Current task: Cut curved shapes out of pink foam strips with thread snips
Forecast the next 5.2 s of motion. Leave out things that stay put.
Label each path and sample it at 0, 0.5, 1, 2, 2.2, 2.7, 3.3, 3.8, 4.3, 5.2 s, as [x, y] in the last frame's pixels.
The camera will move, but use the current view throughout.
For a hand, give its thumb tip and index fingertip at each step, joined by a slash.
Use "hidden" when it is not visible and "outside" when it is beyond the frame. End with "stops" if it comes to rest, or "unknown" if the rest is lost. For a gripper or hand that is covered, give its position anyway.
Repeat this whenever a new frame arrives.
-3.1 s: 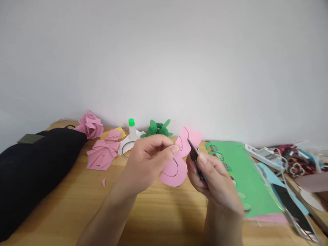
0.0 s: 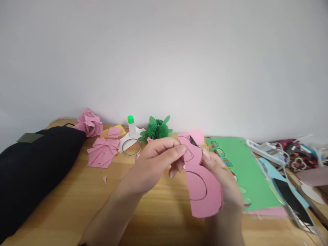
black thread snips: [195, 143] [194, 144] [193, 143] [191, 147] [192, 151] [192, 157] [192, 160] [193, 163] [192, 164] [197, 161]
pink B-shaped foam piece: [199, 176] [198, 175] [198, 175] [191, 170] [189, 172] [183, 173] [179, 178] [176, 184] [171, 192] [169, 192]
left hand: [186, 146]/[179, 166] [184, 146]/[179, 166] [183, 146]/[180, 165] [182, 142]/[179, 162] [181, 142]/[177, 162] [180, 144]/[171, 163] [180, 147]/[171, 164] [181, 153]/[170, 170] [181, 159]/[166, 172] [182, 157]/[169, 173]
right hand: [200, 151]/[196, 174] [201, 152]/[197, 173] [200, 151]/[197, 171] [195, 152]/[193, 175] [193, 153]/[196, 177] [194, 153]/[199, 176] [193, 155]/[202, 180] [195, 158]/[203, 182] [194, 162]/[203, 184] [202, 156]/[203, 180]

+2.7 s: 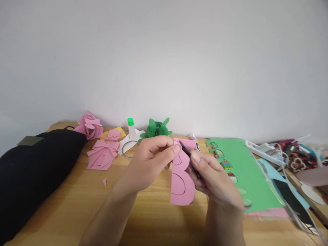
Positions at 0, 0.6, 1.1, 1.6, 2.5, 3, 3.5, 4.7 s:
black thread snips: [190, 159] [190, 161] [191, 164] [190, 165] [195, 162] [223, 147] [178, 188] [225, 156]
pink B-shaped foam piece: [181, 174] [177, 178] [174, 185] [169, 193] [167, 192] [175, 164] [166, 155] [186, 143]
scalloped pink foam scrap: hidden hidden hidden hidden [157, 184] [157, 184] [166, 192] hidden
left hand: [179, 145]/[169, 164] [178, 148]/[169, 165] [179, 154]/[168, 171] [179, 160]/[164, 173] [180, 158]/[167, 174] [174, 144]/[175, 149] [161, 141]/[164, 142] [173, 134]/[170, 136]
right hand: [192, 154]/[197, 177] [190, 156]/[200, 180] [192, 159]/[201, 182] [192, 163]/[201, 185] [199, 157]/[201, 181] [211, 141]/[208, 147] [178, 194]/[179, 186] [203, 153]/[204, 157]

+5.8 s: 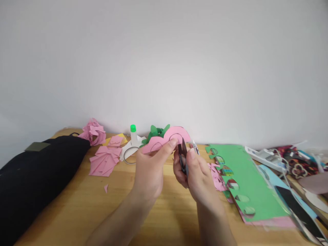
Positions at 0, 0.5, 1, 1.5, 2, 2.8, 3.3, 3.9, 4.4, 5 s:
black thread snips: [183, 156] [188, 154] [189, 155] [190, 154] [190, 155] [189, 155] stops
left hand: [175, 139]/[170, 151] [179, 141]/[171, 154] [179, 141]/[173, 154] [179, 142]/[175, 154] [179, 141]/[175, 155] [179, 142]/[174, 154] [181, 141]/[179, 152] [181, 140]/[182, 149] [181, 141]/[183, 147] [181, 140]/[181, 146]
right hand: [187, 147]/[177, 165] [193, 145]/[181, 165] [194, 144]/[185, 167] [195, 144]/[184, 168] [195, 144]/[184, 167] [193, 144]/[185, 167] [193, 144]/[187, 169] [194, 145]/[186, 169] [192, 146]/[186, 171] [192, 148]/[186, 172]

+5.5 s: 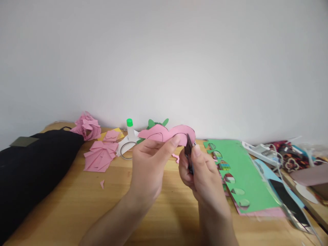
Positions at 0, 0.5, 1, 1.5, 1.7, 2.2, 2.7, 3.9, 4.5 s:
pink B-shaped foam piece: [168, 134] [168, 133] [168, 131] [169, 131] [169, 130] [172, 132] [172, 130] [174, 128] [176, 126]
left hand: [181, 135]/[180, 142] [180, 135]/[177, 144] [178, 135]/[175, 144] [184, 138]/[181, 149] [183, 137]/[180, 149] [182, 142]/[178, 153] [181, 142]/[177, 153] [180, 141]/[175, 154] [178, 140]/[176, 150]

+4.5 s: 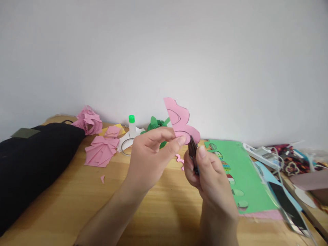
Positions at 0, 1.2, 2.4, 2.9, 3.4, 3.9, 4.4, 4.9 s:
pink B-shaped foam piece: [181, 124] [183, 124] [184, 126] [191, 128] [191, 127] [192, 128] [195, 129] [195, 129]
left hand: [182, 138]/[180, 148] [184, 139]/[184, 145] [182, 140]/[185, 145] [185, 142]/[188, 148] [186, 143]/[192, 148] [185, 142]/[191, 147] [185, 142]/[189, 147] [184, 140]/[188, 146]

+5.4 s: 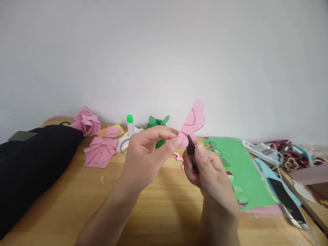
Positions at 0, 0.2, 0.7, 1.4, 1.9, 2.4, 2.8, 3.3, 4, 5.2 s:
black thread snips: [192, 153] [192, 153] [190, 154] [191, 153] [190, 154] [189, 156] [189, 155] [189, 158] [188, 156] [204, 142]
pink B-shaped foam piece: [192, 126] [192, 126] [194, 128] [197, 131] [197, 132] [196, 136] [197, 136] [198, 141] [197, 142] [185, 129]
left hand: [180, 139]/[185, 146] [180, 139]/[184, 144] [180, 134]/[184, 142] [181, 139]/[184, 148] [180, 140]/[182, 147] [178, 146]/[179, 152] [178, 144]/[179, 150] [178, 145]/[178, 155] [179, 147]/[177, 156] [184, 147]/[181, 142]
right hand: [197, 144]/[190, 171] [196, 144]/[190, 170] [194, 145]/[193, 172] [194, 144]/[190, 170] [192, 145]/[191, 172] [192, 147]/[189, 174] [192, 145]/[189, 172] [191, 149]/[193, 177] [189, 148]/[194, 176] [180, 147]/[184, 151]

